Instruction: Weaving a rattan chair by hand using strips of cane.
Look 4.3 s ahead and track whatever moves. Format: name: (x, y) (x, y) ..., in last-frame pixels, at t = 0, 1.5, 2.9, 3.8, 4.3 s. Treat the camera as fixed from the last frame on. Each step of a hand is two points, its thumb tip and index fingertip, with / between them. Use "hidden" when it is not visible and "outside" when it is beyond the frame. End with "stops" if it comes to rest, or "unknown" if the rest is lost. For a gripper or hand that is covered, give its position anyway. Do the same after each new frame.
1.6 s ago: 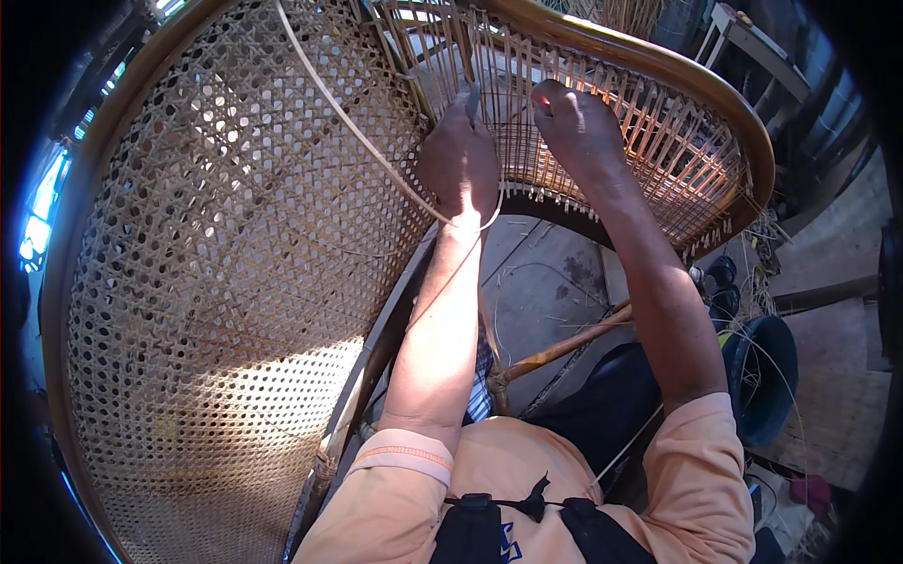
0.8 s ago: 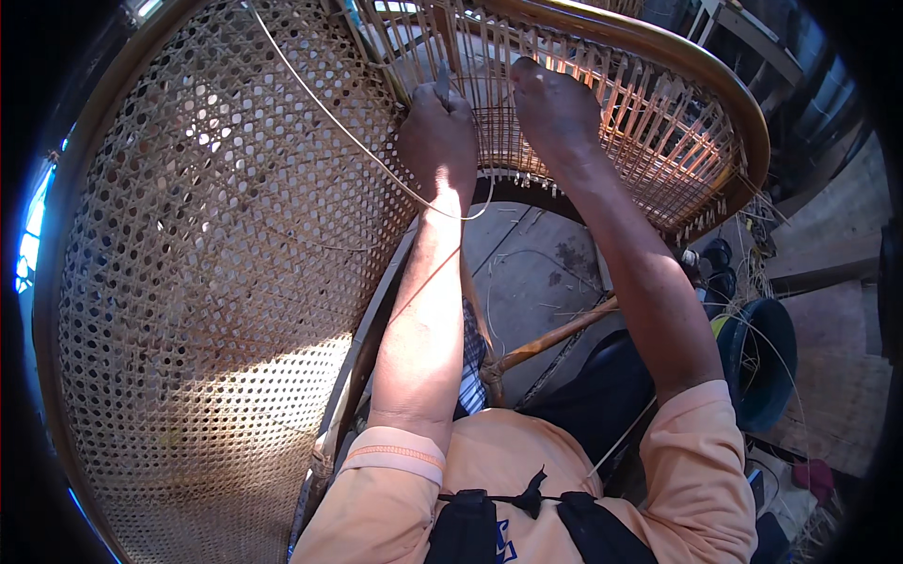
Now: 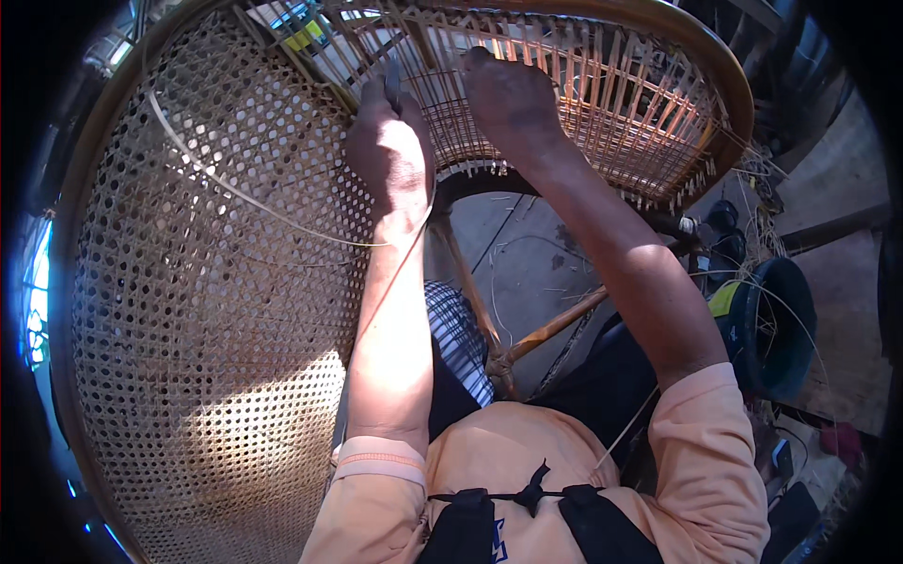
small knife with dark handle: (394, 87) (340, 110) (360, 152) (543, 100) (482, 146)
long thin cane strip: (303, 230) (353, 205) (431, 215) (401, 154) hidden
left hand: (401, 91)/(396, 89) (325, 135)/(320, 137) (384, 155)/(385, 147) (393, 104)/(386, 95) (393, 113)/(396, 103)
right hand: (476, 82)/(476, 73) (476, 113)/(456, 94) (443, 218)/(433, 224) (525, 146)/(535, 127) (489, 162)/(487, 151)

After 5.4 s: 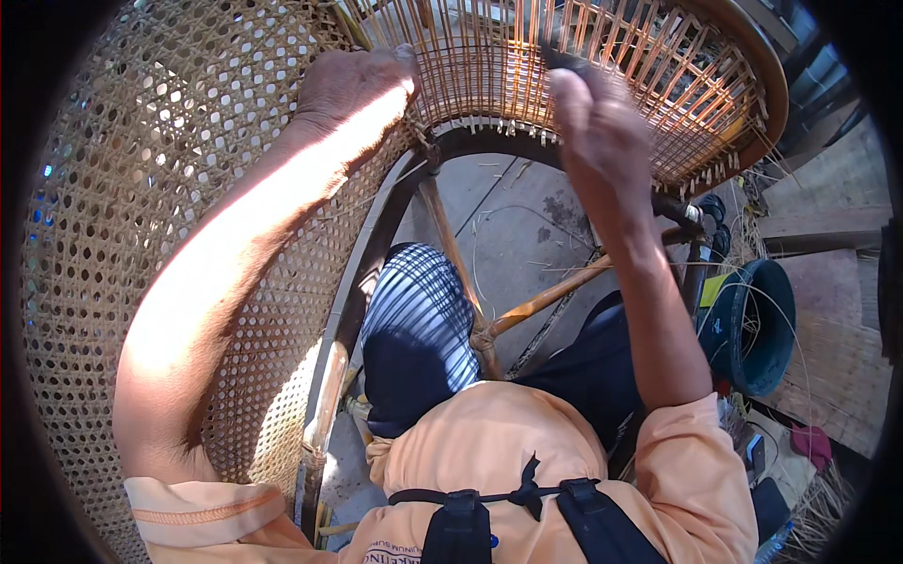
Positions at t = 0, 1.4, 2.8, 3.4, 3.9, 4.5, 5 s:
small knife with dark handle: (560, 61) (534, 84) (524, 104) (520, 106) (545, 115) (544, 103) (538, 110)
left hand: (413, 67)/(391, 67) (431, 83)/(444, 43) (512, 105)/(517, 101) (508, 101)/(511, 97) (535, 109)/(548, 111) (531, 88)/(550, 98) (524, 93)/(546, 111)
right hand: (571, 83)/(575, 73) (562, 103)/(565, 93) (528, 132)/(538, 122) (523, 126)/(534, 113) (545, 139)/(557, 110) (549, 135)/(559, 109) (537, 138)/(549, 106)

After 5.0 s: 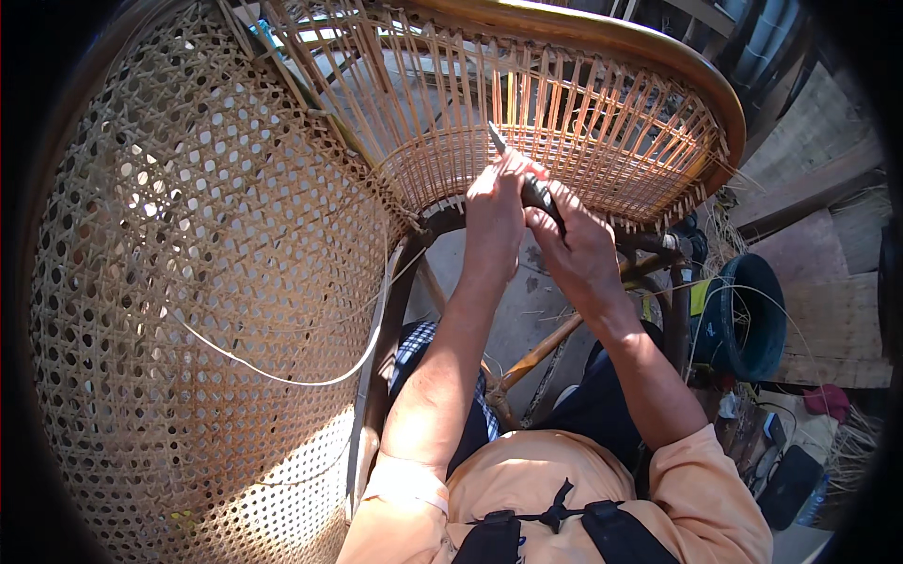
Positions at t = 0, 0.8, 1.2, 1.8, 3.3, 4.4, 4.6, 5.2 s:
small knife with dark handle: (531, 185) (525, 198) (456, 256) (324, 310) (404, 139) (433, 155) (415, 132) (437, 170)
long thin cane strip: (325, 382) (325, 382) (325, 382) (371, 185) (356, 354) (337, 356) (336, 363) (350, 364)
left hand: (515, 169)/(536, 181) (529, 206)/(535, 187) (449, 233)/(462, 230) (302, 250)/(320, 231) (422, 132)/(396, 120) (435, 163)/(404, 117) (414, 139)/(383, 101) (431, 179)/(398, 141)
right hand: (534, 213)/(539, 178) (533, 226)/(535, 190) (498, 247)/(492, 230) (388, 184)/(377, 170) (435, 120)/(434, 110) (437, 126)/(436, 117) (433, 128)/(435, 119) (432, 128)/(428, 115)

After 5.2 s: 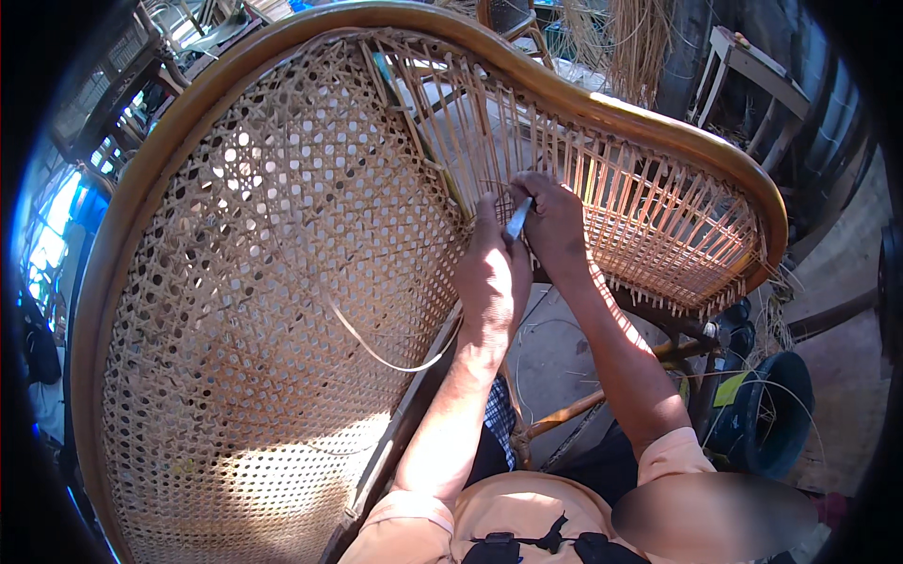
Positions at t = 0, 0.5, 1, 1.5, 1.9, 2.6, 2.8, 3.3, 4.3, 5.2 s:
small knife with dark handle: (514, 230) (519, 232) (512, 218) (518, 241) (516, 238) (513, 236) (511, 235) (512, 300) (499, 266) (502, 256)
long thin cane strip: (409, 369) (411, 369) (407, 370) (407, 369) (422, 331) (429, 331) (411, 374) (413, 366) (403, 377) (479, 186)
left hand: (507, 237)/(485, 198) (512, 241)/(487, 191) (512, 235)/(475, 186) (517, 253)/(474, 202) (515, 249)/(478, 193) (513, 245)/(465, 196) (514, 237)/(465, 194) (513, 260)/(526, 255) (471, 220)/(502, 230) (476, 224)/(500, 230)

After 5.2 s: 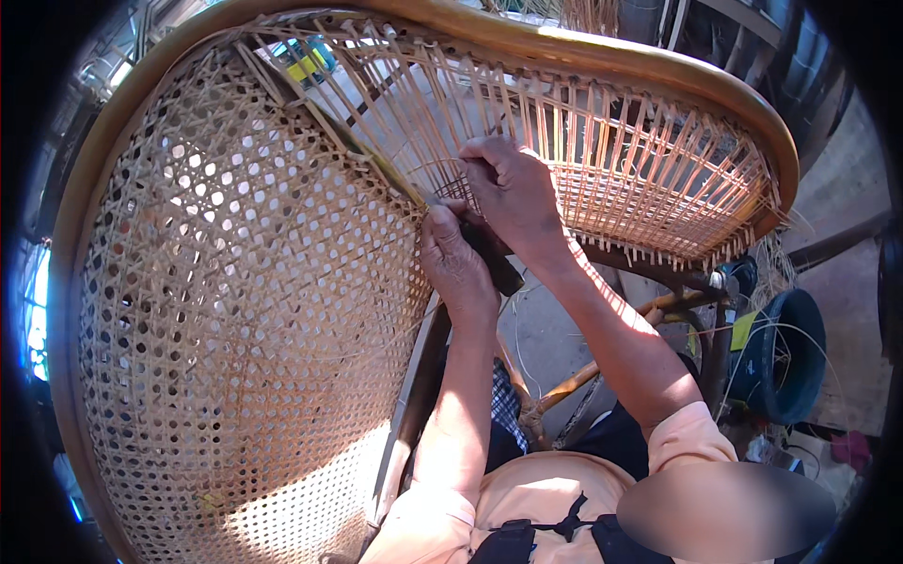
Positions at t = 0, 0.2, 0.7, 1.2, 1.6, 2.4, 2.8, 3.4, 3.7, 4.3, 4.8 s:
small knife with dark handle: (473, 237) (476, 247) (450, 230) (433, 218) (375, 139) (225, 138) (302, 117) (233, 136) (231, 131) (260, 123) (373, 149)
long thin cane strip: (430, 164) (435, 165) (368, 395) (292, 405) (408, 363) (385, 381) (400, 356) (411, 370) (415, 368) (414, 363) (389, 363)
left hand: (436, 206)/(466, 206) (441, 208)/(471, 208) (463, 238)/(425, 197) (431, 256)/(430, 239) (355, 135)/(339, 140) (382, 163)/(364, 158) (461, 167)/(459, 153) (374, 145)/(354, 139) (378, 145)/(359, 136) (373, 140)/(363, 141) (367, 158)/(353, 140)
right hand: (472, 163)/(470, 150) (469, 170)/(469, 158) (463, 165)/(469, 156) (455, 175)/(460, 167) (449, 173)/(440, 170) (447, 184)/(452, 177) (491, 171)/(482, 158) (449, 169)/(450, 164) (452, 170)/(452, 165) (438, 167)/(436, 163) (427, 180)/(426, 170)

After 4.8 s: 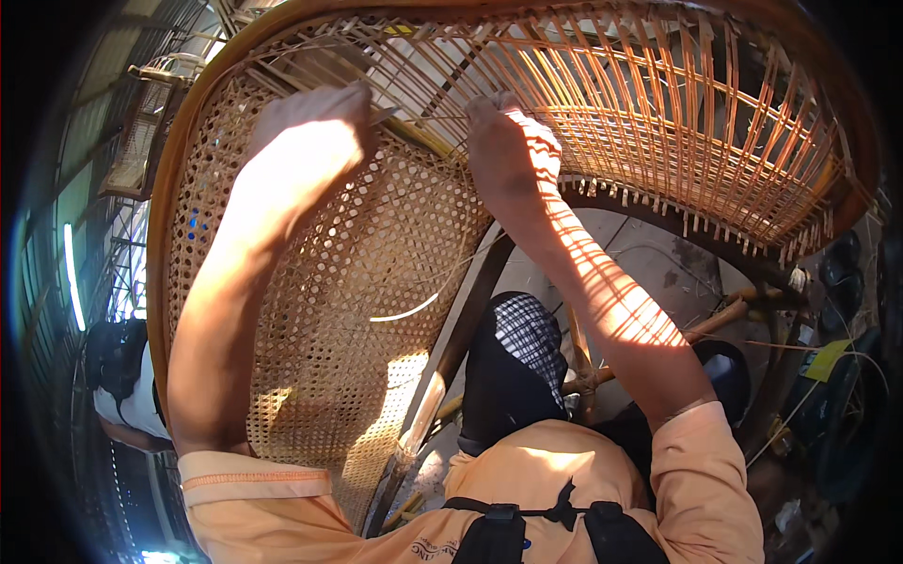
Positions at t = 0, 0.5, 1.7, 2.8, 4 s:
small knife with dark handle: (375, 120) (399, 106) (415, 164) (351, 107) (340, 168)
long thin cane strip: (426, 302) (432, 308) (447, 274) (420, 302) (427, 288)
left hand: (370, 128)/(356, 116) (392, 129)/(370, 130) (415, 189)/(410, 187) (359, 115)/(356, 91) (370, 118)/(372, 101)
right hand: (470, 134)/(468, 124) (464, 132)/(472, 129) (489, 142)/(480, 129) (411, 128)/(416, 119) (413, 132)/(423, 133)

